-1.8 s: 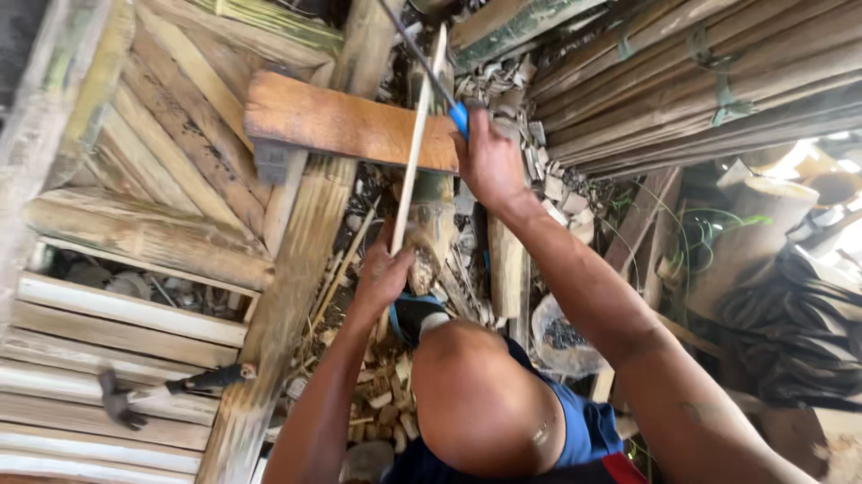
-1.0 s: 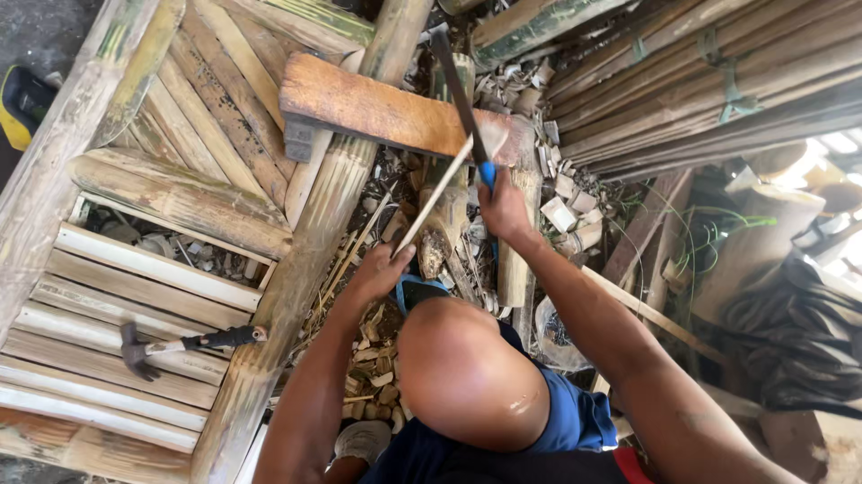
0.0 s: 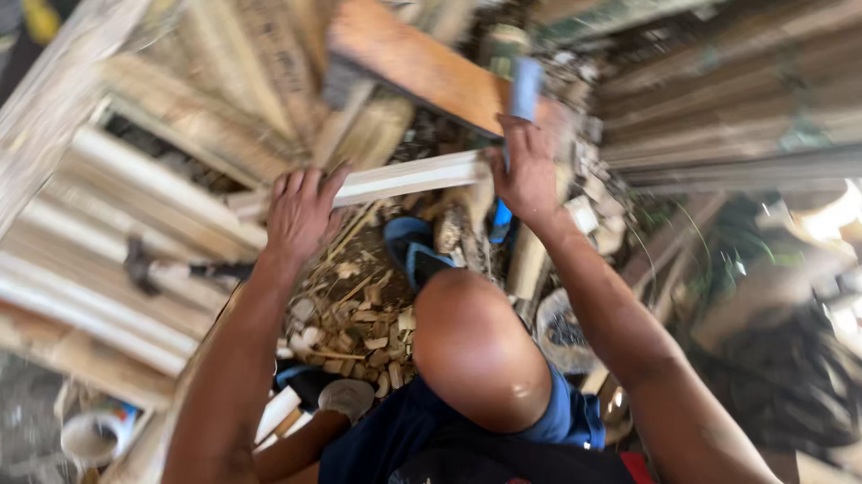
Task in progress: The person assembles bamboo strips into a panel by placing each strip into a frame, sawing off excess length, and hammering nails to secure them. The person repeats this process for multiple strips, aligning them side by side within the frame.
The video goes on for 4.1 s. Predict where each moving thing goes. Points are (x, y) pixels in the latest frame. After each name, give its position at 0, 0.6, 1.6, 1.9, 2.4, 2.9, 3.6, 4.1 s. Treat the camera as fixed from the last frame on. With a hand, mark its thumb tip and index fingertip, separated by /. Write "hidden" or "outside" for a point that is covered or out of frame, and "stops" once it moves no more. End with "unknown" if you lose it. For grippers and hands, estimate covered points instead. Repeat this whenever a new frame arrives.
machete with blue handle: (520, 114) (516, 222) stops
claw hammer with black grip: (186, 270) (186, 270) (186, 270) (186, 270) (224, 268) (238, 253) (284, 236) (331, 264)
wide pale bamboo slat: (377, 183) (154, 228) (146, 235) (142, 235) (103, 258) stops
left hand: (346, 211)/(347, 165) (222, 258)/(168, 224) (230, 245)/(190, 210) (234, 245)/(191, 208) (49, 390)/(43, 384) (100, 418)/(99, 416) (135, 320)/(137, 312) (245, 283)/(248, 282)
right hand: (494, 160)/(500, 129) (265, 243)/(267, 228) (261, 253)/(242, 228) (250, 253)/(236, 224) (215, 325)/(227, 288) (204, 303)/(237, 284) (259, 273)/(262, 256) (316, 291)/(317, 278)

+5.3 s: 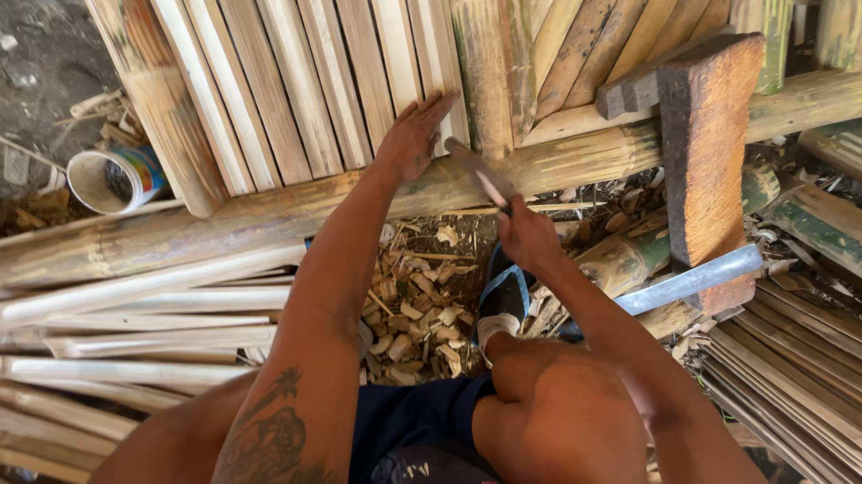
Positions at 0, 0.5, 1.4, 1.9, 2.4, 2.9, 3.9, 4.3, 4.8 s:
claw hammer with black grip: (493, 192) (500, 157) (333, 87) (333, 111) (444, 59) outside (569, 35) (545, 39) outside
left hand: (430, 143)/(453, 97) (426, 130)/(450, 88) (144, 137)/(143, 133) (156, 160)/(141, 155) outside outside (487, 25)/outside (480, 19)/outside (477, 10)/outside
right hand: (497, 215)/(504, 203) (503, 178)/(512, 172) (291, 89)/(311, 86) (302, 113)/(320, 111) (426, 52)/(417, 47) outside outside outside outside

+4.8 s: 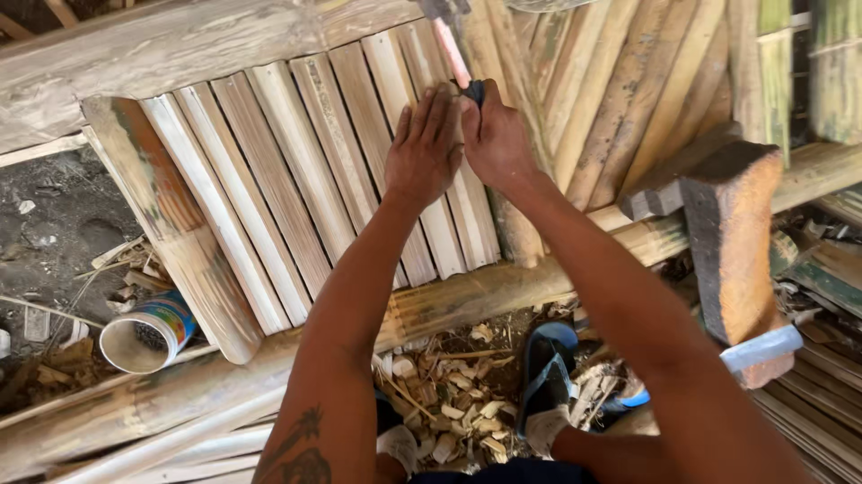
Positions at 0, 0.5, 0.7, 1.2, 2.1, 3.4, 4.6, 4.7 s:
claw hammer with black grip: (459, 67) (405, 213) (405, 214) (360, 233) stops
narrow bamboo strip: hidden hidden hidden outside outside (618, 201) (473, 230) (474, 229)
left hand: (460, 142)/(454, 95) (396, 324)/(419, 310) (445, 311)/(454, 299) (723, 388)/(730, 366) (812, 446)/(816, 417) (686, 185)/(654, 158) (478, 233)/(499, 230) (477, 242)/(499, 231)
right hand: (467, 100)/(481, 95) (465, 268)/(459, 241) (508, 305)/(512, 280) (719, 386)/(713, 376) (661, 441)/(658, 435) (664, 334)/(679, 306) (504, 282)/(516, 291) (505, 280)/(519, 294)

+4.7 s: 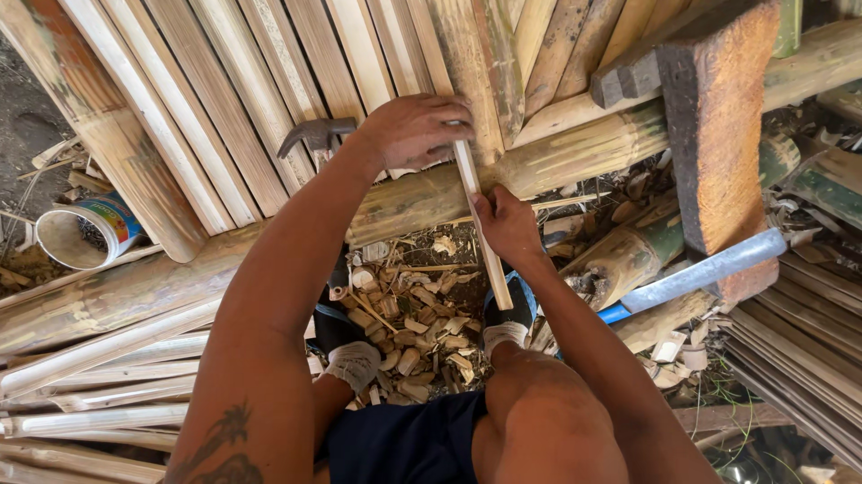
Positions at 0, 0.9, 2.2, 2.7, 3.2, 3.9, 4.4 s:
machete with blue handle: (684, 281) (684, 281) (809, 173) (779, 133) outside (800, 139) outside
narrow bamboo strip: (462, 151) (478, 152) (668, 145) (664, 147) (653, 163) (679, 162) outside
left hand: (441, 151)/(466, 136) (465, 159)/(484, 136) (730, 171)/(694, 165) (730, 185)/(698, 164) (648, 216)/(645, 202) (713, 220)/(696, 198) outside
right hand: (476, 195)/(495, 212) (486, 197)/(501, 212) (732, 238)/(760, 227) (712, 226)/(735, 217) (781, 219)/(782, 219) (743, 206)/(758, 207) outside

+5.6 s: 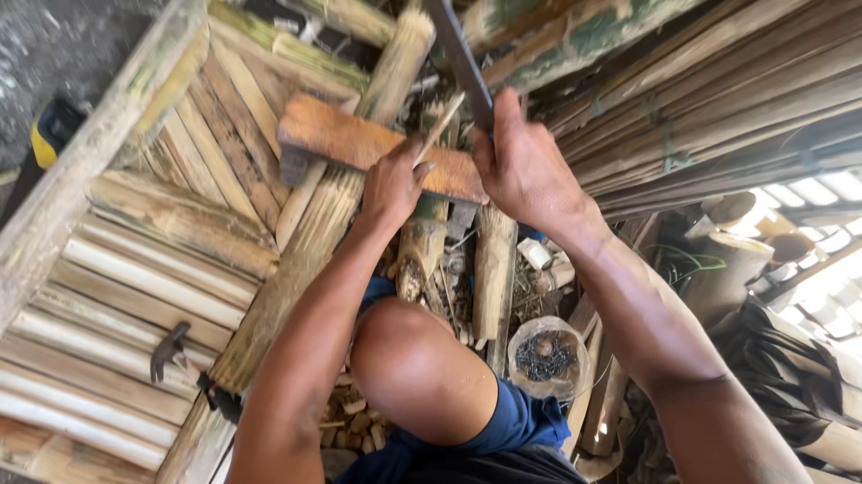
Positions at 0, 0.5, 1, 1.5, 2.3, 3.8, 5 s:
machete with blue handle: (467, 74) (428, 77) (445, 93) (435, 117) (444, 135) (432, 276) (432, 276)
narrow bamboo strip: (439, 128) (443, 127) (430, 66) (429, 115) (441, 165) (146, 326) (138, 343)
thin bamboo sliver: hidden (461, 90) (451, 50) (454, 103) (470, 158) (435, 222) (435, 222)
left hand: (426, 128)/(428, 117) (399, 135)/(400, 112) (426, 98)/(398, 45) (426, 113)/(433, 100) (442, 172)/(430, 164) (204, 376)/(219, 357) (150, 346)/(113, 350)
right hand: (476, 126)/(499, 110) (467, 140)/(482, 124) (445, 157)/(460, 136) (442, 173)/(451, 159) (469, 228)/(483, 219) (220, 364)/(231, 364) (207, 368)/(194, 353)

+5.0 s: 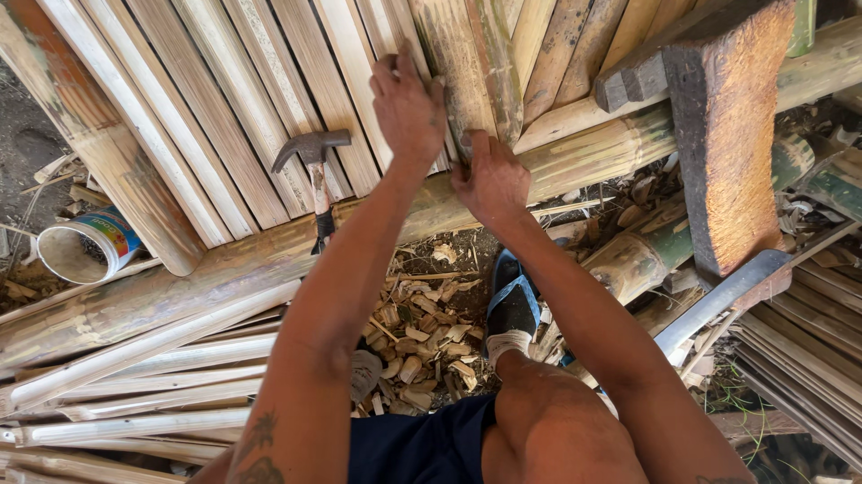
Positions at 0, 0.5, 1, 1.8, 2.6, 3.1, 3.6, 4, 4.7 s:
narrow bamboo strip: (426, 67) (437, 67) (426, 54) (417, 66) (421, 70) (414, 63) (428, 118) (428, 118) (398, 49)
left hand: (436, 85)/(407, 49) (430, 64)/(417, 47) (431, 69)/(404, 32) outside outside outside outside (494, 258)/(498, 229) (408, 31)/outside
right hand: (459, 164)/(474, 142) (460, 164)/(476, 137) (459, 175)/(466, 161) (443, 66)/(448, 40) outside outside (462, 6)/(454, 22) (447, 51)/(429, 66) (432, 53)/(417, 29)

